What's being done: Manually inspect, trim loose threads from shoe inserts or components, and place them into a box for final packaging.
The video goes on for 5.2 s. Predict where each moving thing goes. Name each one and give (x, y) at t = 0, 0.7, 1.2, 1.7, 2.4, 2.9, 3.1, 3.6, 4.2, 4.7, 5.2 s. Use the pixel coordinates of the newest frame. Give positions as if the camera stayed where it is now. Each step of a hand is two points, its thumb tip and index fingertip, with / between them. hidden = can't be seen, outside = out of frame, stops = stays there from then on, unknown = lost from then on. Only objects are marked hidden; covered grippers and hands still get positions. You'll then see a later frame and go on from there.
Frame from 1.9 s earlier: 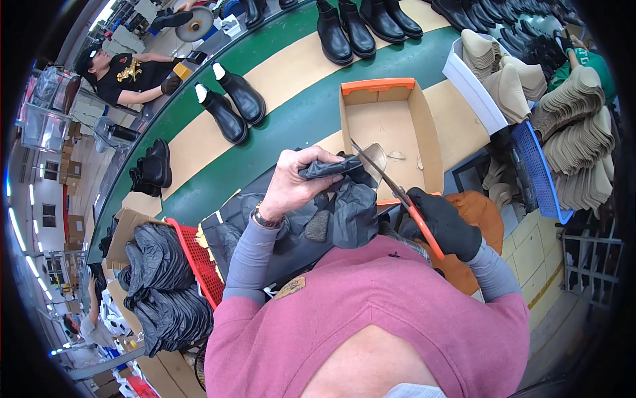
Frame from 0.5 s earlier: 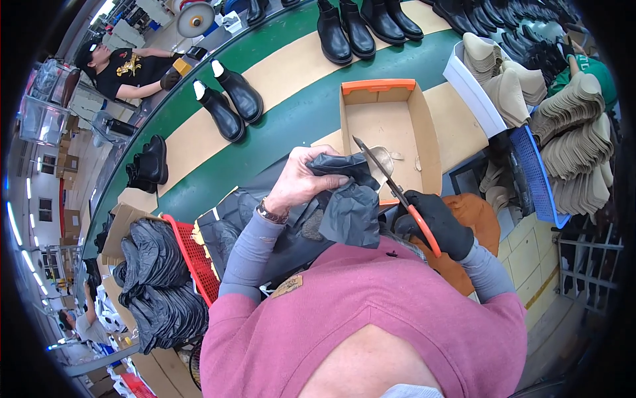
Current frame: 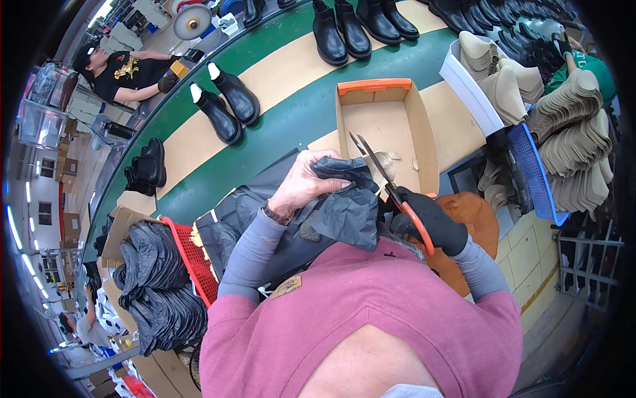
orange-handled scissors: (396, 194) (396, 194) (398, 187) (396, 196) (381, 197) (360, 198) stops
black paper-wrapped shoe insert: (348, 189) (347, 189) (352, 180) (330, 205) (298, 185) (297, 175) (309, 176) (274, 185) (239, 194) (224, 233) (214, 240)
left hand: (348, 186)/(347, 176) (345, 186)/(345, 176) (351, 182)/(357, 165) (315, 195)/(326, 162) (283, 188)/(280, 145) (260, 191)/(247, 168) (272, 192)/(269, 169) (283, 203)/(252, 160) (214, 235)/(223, 189) (215, 251)/(204, 217) (196, 268)/(176, 260)
right hand: (395, 221)/(394, 211) (394, 223)/(393, 200) (398, 213)/(395, 210) (394, 164)/(394, 154) (314, 193)/(314, 177) (385, 111)/(386, 78) (316, 185)/(300, 139) (292, 186)/(278, 169) (271, 225)/(253, 212) (220, 221)/(203, 195) (200, 234)/(204, 232)

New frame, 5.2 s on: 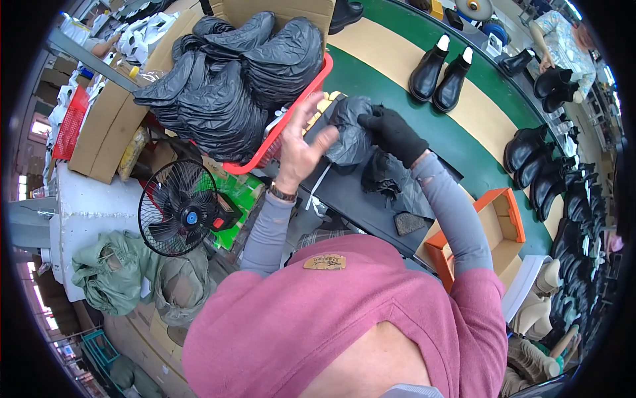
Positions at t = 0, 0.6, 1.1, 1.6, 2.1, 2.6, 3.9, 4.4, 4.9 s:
black paper-wrapped shoe insert: (171, 83) (171, 83) (171, 83) (171, 83) (171, 83) (171, 83) (172, 82) (177, 78) (178, 72)
left hand: (337, 132)/(322, 98) (323, 163)/(339, 145) (322, 159)/(338, 146) (315, 165)/(326, 131) (323, 160)/(330, 130) (212, 104)/(189, 93) (189, 100)/(171, 87) (181, 98)/(172, 84) (175, 96)/(176, 77)
right hand: (361, 115)/(355, 115) (350, 140)/(357, 108) (361, 127)/(362, 118) (343, 168)/(335, 145) (349, 169)/(336, 143) (377, 173)/(375, 136) (437, 176)/(446, 142) (434, 180)/(442, 150) (431, 186)/(439, 158)

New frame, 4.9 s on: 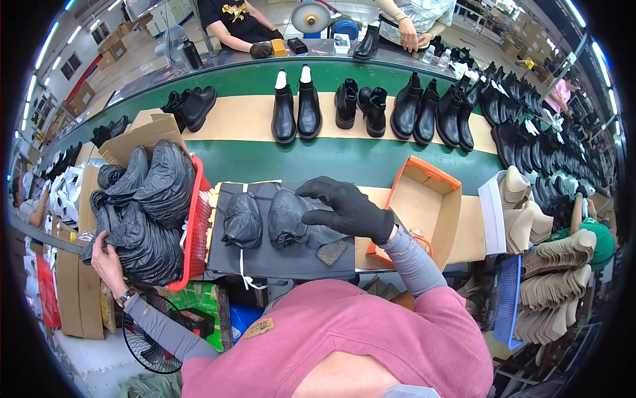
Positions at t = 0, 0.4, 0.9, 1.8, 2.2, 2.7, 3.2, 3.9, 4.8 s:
black paper-wrapped shoe insert: (102, 227) (68, 202) (375, 195) (401, 217) (397, 215) (407, 209) (399, 225) (410, 206) (386, 239)
left hand: (109, 247)/(103, 232) (68, 251)/(61, 245) (365, 220)/(360, 170) (372, 234)/(401, 195) (368, 232)/(398, 194) (366, 222)/(393, 189) (386, 214)/(395, 202) (369, 187)/(378, 171) (363, 213)/(370, 203)
right hand: (307, 220)/(302, 193) (308, 229)/(304, 192) (373, 206)/(376, 184) (396, 222)/(405, 203) (398, 214)/(406, 200) (402, 220)/(429, 191) (407, 234)/(411, 217) (476, 221)/(481, 211) (418, 217)/(413, 217)

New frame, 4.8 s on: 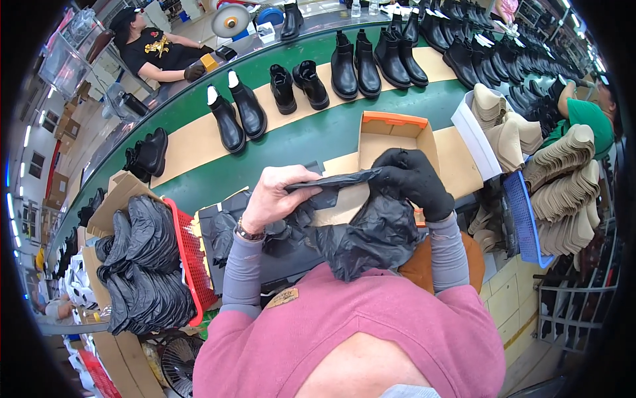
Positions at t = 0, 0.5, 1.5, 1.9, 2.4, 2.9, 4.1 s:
orange-handled scissors: (415, 196) (415, 196) (415, 196) (415, 196) (415, 196) (402, 195) (426, 178)
black paper-wrapped shoe insert: (348, 209) (340, 199) (353, 205) (357, 197) (348, 185) (357, 180) (351, 183)
left hand: (317, 191)/(320, 179) (307, 186)/(309, 174) (335, 200)/(346, 174) (338, 191)/(349, 174) (325, 181)/(340, 159) (332, 178)/(356, 154) (324, 181)/(347, 157)
right hand: (378, 174)/(373, 175) (374, 180)/(359, 169) (353, 204)/(342, 185) (389, 169)/(381, 166) (399, 178)/(402, 168) (399, 197)/(400, 192) (410, 191)/(419, 193)

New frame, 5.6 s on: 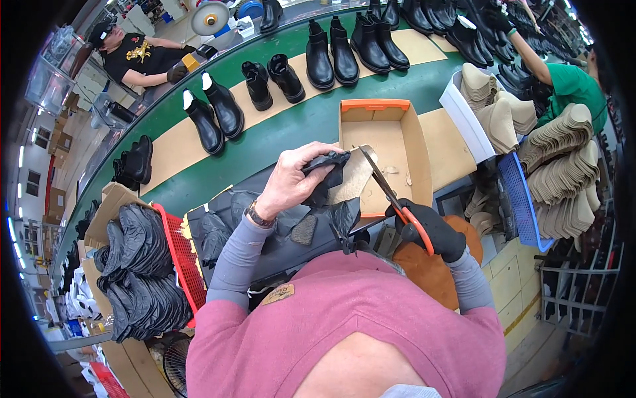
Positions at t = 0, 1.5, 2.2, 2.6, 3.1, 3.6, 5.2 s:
orange-handled scissors: (395, 203) (386, 206) (388, 203) (388, 200) (387, 201) (389, 198) (389, 177)
black paper-wrapped shoe insert: (340, 182) (339, 183) (341, 183) (341, 183) (340, 184) (344, 185) (353, 177)
left hand: (330, 168)/(340, 152) (329, 168)/(338, 155) (330, 170)/(341, 157) (328, 170)/(338, 158) (333, 172)/(340, 162) (339, 171)/(346, 162) (339, 165)/(355, 128)
right hand: (398, 234)/(393, 215) (385, 234)/(387, 223) (391, 231)/(379, 213) (385, 227)/(378, 218) (383, 227)/(384, 216) (384, 225)/(386, 221) (385, 180)/(400, 174)

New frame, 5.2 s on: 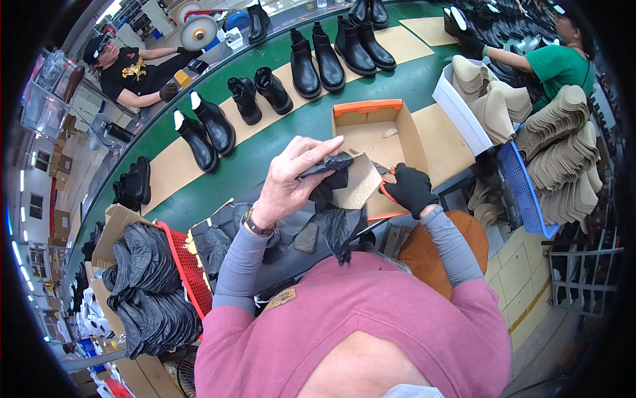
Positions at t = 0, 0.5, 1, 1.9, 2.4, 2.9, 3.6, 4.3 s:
orange-handled scissors: (386, 179) (385, 205) (385, 205) (385, 205) (385, 205) hidden hidden hidden
black paper-wrapped shoe insert: (344, 186) (337, 218) (341, 204) (323, 165) (360, 160) (319, 180) (298, 173) (271, 180)
left hand: (330, 175)/(341, 138) (320, 197)/(338, 155) (303, 187)/(315, 134) (282, 154)/(280, 129) (307, 169)/(313, 137) (299, 172)/(303, 140) (318, 191)/(325, 172) (274, 207)/(270, 172)
right hand: (382, 183)/(397, 175) (350, 191)/(336, 186) (354, 167)/(346, 157) (400, 145)/(398, 122) (358, 172)/(357, 150) (333, 184)/(320, 160) (338, 193)/(328, 170) (327, 179)/(314, 159)

